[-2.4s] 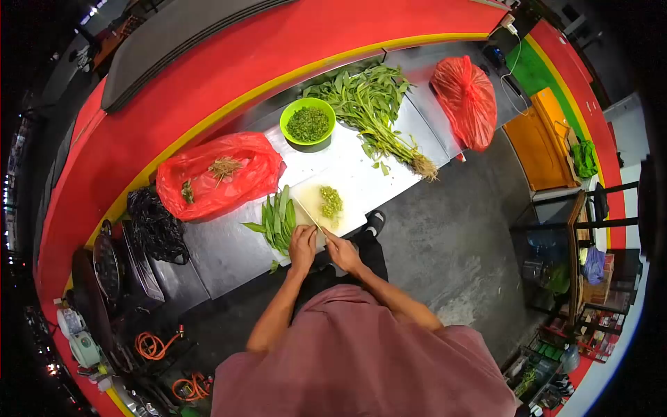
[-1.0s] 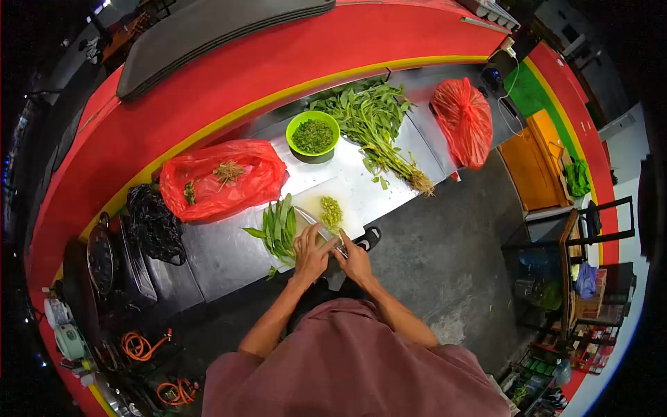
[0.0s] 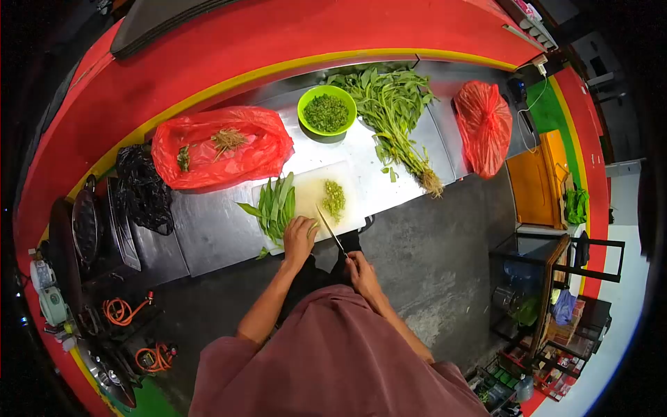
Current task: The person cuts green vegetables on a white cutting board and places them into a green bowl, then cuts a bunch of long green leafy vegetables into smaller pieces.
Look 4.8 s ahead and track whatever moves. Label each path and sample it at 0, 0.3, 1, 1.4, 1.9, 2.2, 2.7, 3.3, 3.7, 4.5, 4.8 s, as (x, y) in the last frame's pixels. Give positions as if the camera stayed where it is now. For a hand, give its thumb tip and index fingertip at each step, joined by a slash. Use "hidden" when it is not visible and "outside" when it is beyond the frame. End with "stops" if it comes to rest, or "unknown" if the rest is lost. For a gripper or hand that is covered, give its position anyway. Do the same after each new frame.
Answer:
kitchen knife: (330, 230) (328, 233) (319, 221) (321, 224) (316, 216) (315, 214) (313, 213) stops
right hand: (349, 256)/(349, 253) (344, 256)/(342, 246) (332, 244)/(331, 230) (333, 247)/(331, 233) (329, 238)/(328, 224) (329, 238)/(327, 224) (326, 236)/(325, 223) (324, 233)/(322, 221) (325, 235)/(324, 223) (323, 233)/(322, 221) (322, 232)/(320, 219)

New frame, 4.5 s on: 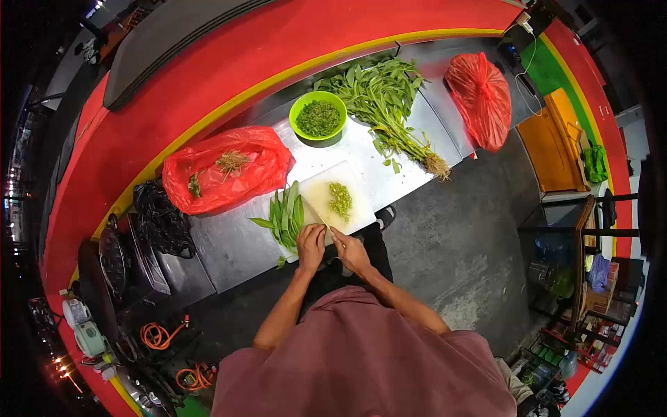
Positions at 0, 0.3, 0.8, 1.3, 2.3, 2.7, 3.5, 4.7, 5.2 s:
right hand: (333, 235)/(331, 223) (332, 233)/(329, 221) (331, 231)/(327, 221) (330, 231)/(327, 220) (345, 236)/(343, 225) (343, 241)/(342, 230) (340, 236)/(338, 224) stops

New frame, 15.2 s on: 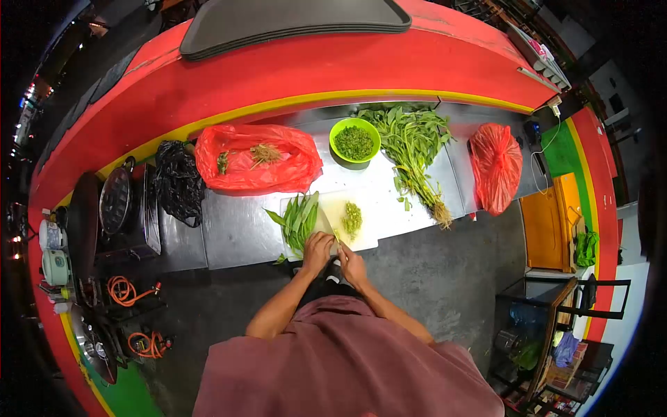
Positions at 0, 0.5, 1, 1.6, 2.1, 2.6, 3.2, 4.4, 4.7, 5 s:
right hand: (339, 247)/(340, 238) (338, 248)/(339, 238) (338, 249)/(339, 238) (336, 243)/(337, 232) (337, 244)/(337, 232) (348, 241)/(346, 235) (346, 257)/(345, 244) (351, 254)/(350, 245) (349, 255)/(349, 245) (344, 248)/(343, 238)

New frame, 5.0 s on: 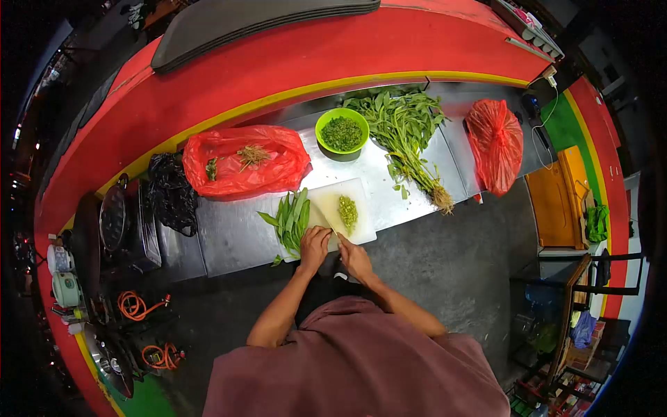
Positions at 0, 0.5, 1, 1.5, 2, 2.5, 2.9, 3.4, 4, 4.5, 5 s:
kitchen knife: (329, 225) (330, 228) (331, 228) (340, 223) (338, 220) (348, 229) (362, 231) (346, 236) (341, 239) (336, 235) (336, 233)
left hand: (329, 232)/(328, 227) (329, 232)/(329, 228) (327, 232)/(328, 226) (327, 234)/(328, 221) (331, 235)/(346, 223) (332, 221)/(344, 210) (335, 211)/(334, 187) (330, 228)/(330, 223) stops
right hand: (340, 243)/(339, 233) (341, 246)/(340, 234) (342, 246)/(340, 236) (347, 245)/(349, 229) (347, 244)/(356, 224) (354, 249)/(362, 232) (365, 251)/(370, 238) (358, 254)/(356, 247) (352, 255)/(350, 247) (348, 249)/(346, 240) (346, 246)/(345, 236)

